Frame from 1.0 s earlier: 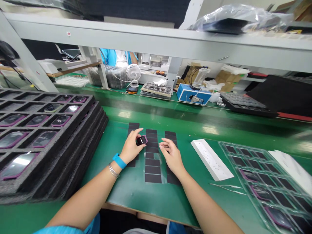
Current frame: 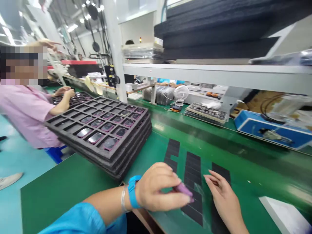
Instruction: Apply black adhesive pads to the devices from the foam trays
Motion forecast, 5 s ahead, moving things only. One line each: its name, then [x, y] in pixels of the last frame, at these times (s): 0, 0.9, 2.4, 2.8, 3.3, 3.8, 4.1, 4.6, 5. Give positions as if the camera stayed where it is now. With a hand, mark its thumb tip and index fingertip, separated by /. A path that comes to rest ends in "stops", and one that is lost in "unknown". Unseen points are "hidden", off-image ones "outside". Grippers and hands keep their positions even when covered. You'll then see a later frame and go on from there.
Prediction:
purple smartwatch case: [183, 190] [113, 108] [119, 111] stops
left hand: [177, 190]/[188, 194] [118, 113]/[115, 107] unknown
right hand: [207, 177]/[208, 172] [206, 176]/[207, 172] [206, 176]/[204, 172] [205, 177]/[203, 173] [205, 177]/[203, 173] [208, 180]/[203, 174] [196, 187]/[198, 172] unknown

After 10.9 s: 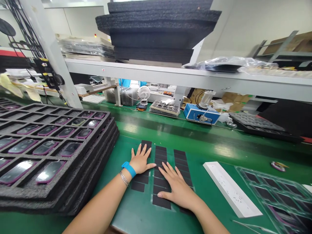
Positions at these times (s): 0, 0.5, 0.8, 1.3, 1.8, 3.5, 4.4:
purple smartwatch case: [279, 166] [279, 166] [279, 166] [279, 166] [279, 166] [232, 147] [168, 161]
strip of black adhesive pads: [161, 176] [161, 167] [173, 161] [200, 148] [163, 170] [163, 175] [163, 175]
left hand: [156, 164]/[150, 148] [154, 159]/[148, 145] [153, 158]/[148, 143] [161, 177]/[159, 152] [156, 179]/[158, 156] [158, 172]/[160, 158] [162, 161]/[166, 156]
right hand: [157, 196]/[158, 167] [157, 196]/[154, 173] unknown

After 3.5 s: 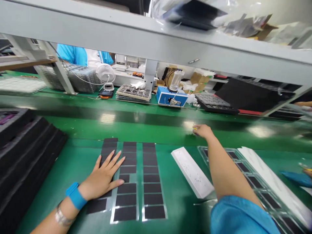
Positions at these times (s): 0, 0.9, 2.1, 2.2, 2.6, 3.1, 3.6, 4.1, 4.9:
purple smartwatch case: [196, 130] [91, 218] [91, 221] [84, 232] [75, 233] [90, 217] outside outside outside
left hand: [122, 179]/[125, 159] [118, 174]/[125, 163] [115, 200]/[121, 175] [114, 196]/[120, 172] [112, 194]/[119, 168] [116, 200]/[121, 174] [116, 203]/[125, 179] [117, 202]/[125, 180] [113, 192]/[120, 173]
right hand: [192, 129]/[191, 127] [128, 181]/[126, 171] [123, 192]/[121, 193] [139, 180]/[138, 182] [167, 158]/[166, 158] [127, 185]/[126, 188] [126, 190]/[124, 194] [123, 190]/[121, 186] [129, 195]/[129, 181]

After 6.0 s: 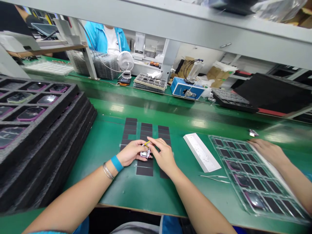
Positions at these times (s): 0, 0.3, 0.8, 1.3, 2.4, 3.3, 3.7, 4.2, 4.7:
purple smartwatch case: [145, 151] [138, 140] [142, 144] [141, 144] [143, 148] [143, 150] [143, 148] [146, 148] [144, 150]
left hand: [150, 148]/[149, 145] [141, 137]/[140, 136] [145, 140]/[144, 138] [143, 140]/[142, 137] [149, 145]/[149, 142] [150, 146]/[150, 143] [148, 145]/[148, 142] [148, 153]/[151, 142] [151, 150]/[150, 145]
right hand: [151, 143]/[147, 136] [148, 147]/[145, 148] [149, 149]/[147, 149] [147, 148]/[147, 150] [148, 150]/[150, 148] [147, 152]/[149, 147] [147, 150]/[149, 144] [151, 143]/[151, 144] [150, 145]/[149, 146]

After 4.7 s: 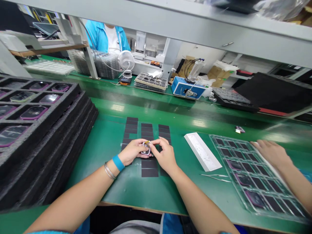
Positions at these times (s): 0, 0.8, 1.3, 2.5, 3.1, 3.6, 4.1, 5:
purple smartwatch case: [146, 149] [147, 144] [148, 147] [147, 147] [143, 138] [141, 136] stops
left hand: [152, 149]/[151, 144] [151, 147]/[152, 139] [152, 148]/[154, 143] [153, 149]/[153, 145] [147, 143]/[146, 129] [144, 139]/[138, 128] [143, 139]/[136, 133] [143, 139]/[136, 133]
right hand: [151, 144]/[150, 145] [148, 149]/[150, 135] [147, 153]/[147, 139] [146, 153]/[145, 141] [160, 136]/[157, 136] [157, 137]/[154, 137] [154, 140]/[151, 140] [153, 141]/[150, 141]

